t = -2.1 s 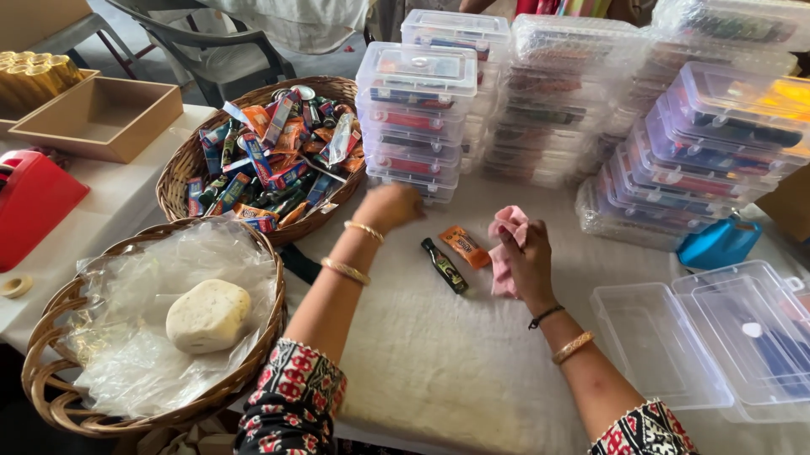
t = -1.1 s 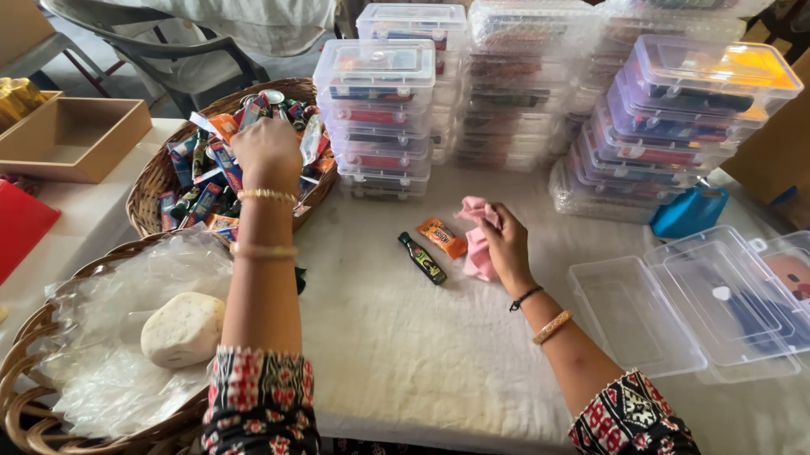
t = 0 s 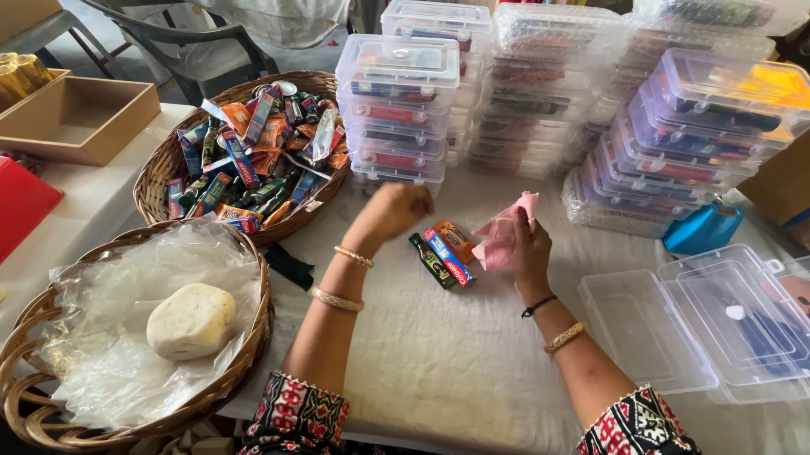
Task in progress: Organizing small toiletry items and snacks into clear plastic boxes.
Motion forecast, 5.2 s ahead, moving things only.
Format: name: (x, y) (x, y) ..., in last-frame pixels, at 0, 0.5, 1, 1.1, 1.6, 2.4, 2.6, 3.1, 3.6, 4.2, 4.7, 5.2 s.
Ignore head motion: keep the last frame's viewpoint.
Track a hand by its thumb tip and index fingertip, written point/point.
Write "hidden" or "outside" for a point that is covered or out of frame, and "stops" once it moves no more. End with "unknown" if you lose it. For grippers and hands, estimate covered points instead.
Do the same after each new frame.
left hand: (424, 209)/(429, 204) (294, 126)/(282, 103) (282, 134)/(271, 134) (277, 131)/(264, 132) (326, 172)/(323, 139) (256, 152)/(281, 147) (254, 152)/(273, 144) (296, 129)/(292, 123) (333, 99)/(335, 87) (337, 120)/(326, 104) (304, 134)/(296, 122) (306, 159)/(310, 147)
right hand: (522, 210)/(511, 224) (507, 215)/(507, 214) (499, 223)/(512, 211) (499, 223)/(511, 212) (499, 227)/(512, 216) (498, 229)/(509, 214) (499, 228)/(508, 214) (496, 231)/(504, 219) (498, 235)/(507, 224) (495, 239)/(507, 225) (494, 242)/(506, 227) (492, 246)/(504, 228)

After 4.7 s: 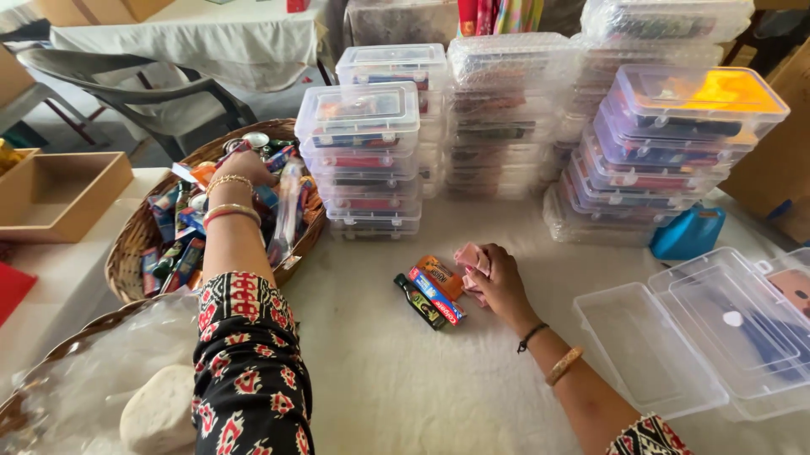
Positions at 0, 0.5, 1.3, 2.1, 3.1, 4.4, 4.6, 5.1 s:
pink cloth: (472, 265) (470, 267) (483, 255) (502, 246) (521, 248) (534, 280) stops
small round brown container: hidden hidden (375, 156) (437, 238) (460, 270) stops
off-white stone: (162, 411) (162, 411) (162, 411) (162, 411) (162, 411) (162, 411) (162, 411) (133, 404)
left hand: (271, 183)/(262, 172) (275, 207)/(279, 195) (385, 150)/(376, 143) (455, 244)/(449, 218) (413, 316)/(434, 252) (32, 376)/(8, 369) (23, 361)/outside (68, 381)/(36, 363)
right hand: (469, 267)/(478, 251) (467, 272)/(477, 252) (485, 241)/(484, 229) (495, 234)/(504, 232) (510, 259)/(514, 252) (239, 391)/(215, 360) (146, 442)/(115, 391) (153, 448)/(99, 389)

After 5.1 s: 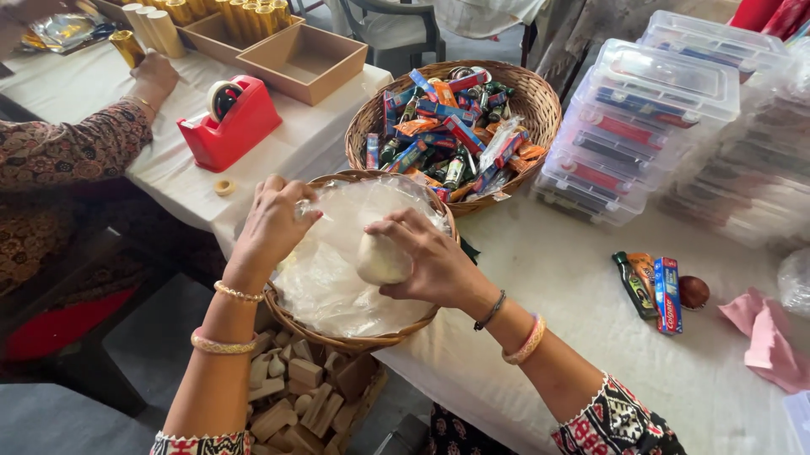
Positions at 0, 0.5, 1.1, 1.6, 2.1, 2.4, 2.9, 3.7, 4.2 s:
blue and red Colgate toothpaste box: (667, 294) (667, 294) (667, 294) (667, 294) (667, 294) (667, 294) (667, 294) (674, 296) (701, 317)
clear plastic bag: (332, 212) (325, 206) (484, 225) (632, 276) (653, 256) (640, 266) (576, 289) (566, 305) (574, 304)
off-white stone: (385, 257) (383, 270) (426, 271) stops
left hand: (321, 215)/(309, 190) (291, 173)/(289, 173) (420, 194)/(418, 194) (597, 227)/(594, 223) (592, 232)/(589, 228) (588, 235)/(585, 230) (557, 237)/(549, 229) (578, 286)/(568, 276) (579, 282)/(563, 277)
right hand: (381, 297)/(369, 232) (384, 304)/(363, 244) (541, 222)/(548, 184) (716, 290)/(740, 270) (639, 317)/(646, 311) (603, 333)/(609, 329) (694, 287)/(694, 283) (659, 313)/(681, 292) (629, 301)/(640, 290)

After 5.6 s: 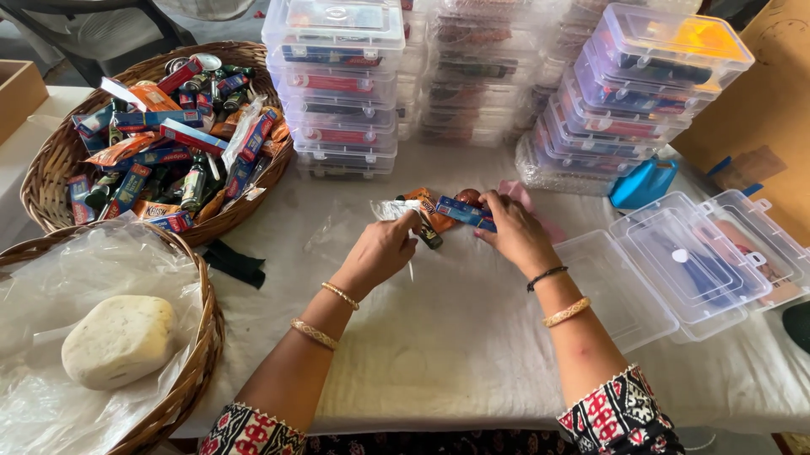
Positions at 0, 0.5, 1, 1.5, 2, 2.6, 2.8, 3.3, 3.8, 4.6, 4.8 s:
blue and red Colgate toothpaste box: (464, 214) (437, 218) (439, 237) (432, 234) (429, 221) (380, 246) (374, 250) (382, 252) (383, 254) (380, 251) (379, 259)
clear plastic bag: (361, 230) (360, 234) (370, 222) (359, 218) (369, 212) (378, 227) stops
left hand: (414, 241)/(415, 228) (401, 231)/(399, 208) (399, 223)/(403, 210) (406, 225)/(415, 211) (406, 211)/(407, 199) (359, 194)/(354, 189) (349, 204)/(336, 193) (353, 206)/(347, 188) (356, 205)/(352, 190) (353, 202)/(348, 190) (351, 202)/(346, 191)
right hand: (475, 225)/(481, 201) (451, 236)/(450, 216) (452, 248)/(443, 226) (433, 240)/(437, 220) (436, 232)/(438, 210) (427, 236)/(417, 234) (411, 258)/(408, 240) (420, 260)/(404, 244) (417, 260)/(411, 243) (407, 263)/(398, 242) (407, 267)/(395, 246)

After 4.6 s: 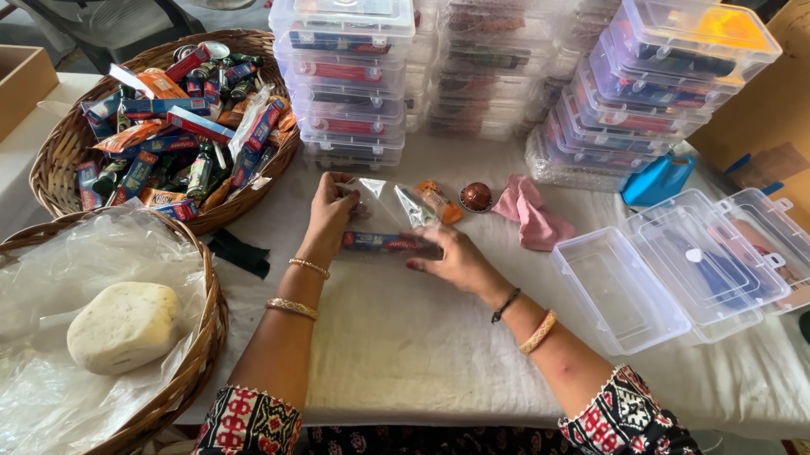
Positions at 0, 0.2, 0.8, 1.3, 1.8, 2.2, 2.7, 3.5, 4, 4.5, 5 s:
blue and red Colgate toothpaste box: (385, 243) (384, 250) (380, 255) (414, 258) stops
dark green bottle-shaped sachet: (416, 210) (416, 210) (416, 210) (430, 215) (469, 228) (502, 212) (448, 221) (407, 236) stops
clear plastic bag: (386, 220) (385, 224) (382, 228) (392, 228) (420, 244) (424, 247) (418, 242) stops
left hand: (358, 192)/(353, 180) (357, 193)/(351, 181) (354, 191)/(350, 180) (351, 190)/(350, 180) (377, 210)/(377, 192) (375, 212)/(383, 197) (366, 212)/(377, 195) (371, 208)/(375, 193) (368, 208)/(373, 191) stops
right hand: (412, 255)/(403, 234) (412, 259)/(400, 238) (408, 270)/(398, 238) (437, 234)/(441, 206) (470, 246)/(474, 219) (486, 215)/(506, 182) (473, 205)/(467, 203) (461, 206)/(442, 192) (464, 207)/(437, 201) (455, 202)/(456, 189) (489, 187)/(489, 179)

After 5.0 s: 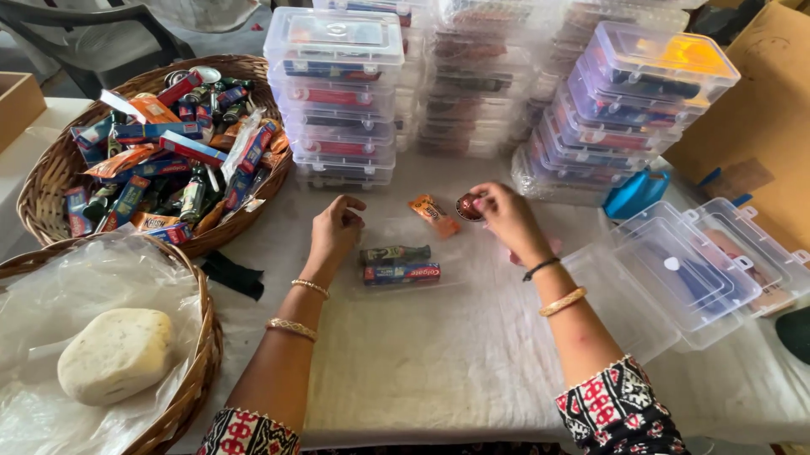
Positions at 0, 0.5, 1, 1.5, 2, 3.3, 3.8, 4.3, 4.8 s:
orange sachet: (434, 215) (458, 206) (464, 226) (433, 224) (422, 226) (386, 235) stops
small round brown container: (470, 206) (474, 198) (474, 198) (474, 198) (474, 198) (471, 203) (439, 228) (426, 227) (434, 233)
left hand: (354, 222)/(361, 207) (353, 222)/(361, 205) (354, 223)/(361, 206) (353, 221)/(361, 205) (353, 220)/(359, 203) (360, 217)/(361, 204) (360, 218)/(362, 207) (346, 213)/(343, 207) (357, 225)/(355, 229)
right hand: (475, 201)/(474, 194) (470, 209)/(477, 204) (482, 209)/(478, 211) (454, 219)/(458, 210) (451, 220)/(453, 208) (468, 216)/(473, 189) (438, 244)/(444, 216) (430, 241)/(431, 202) (433, 236)/(430, 208)

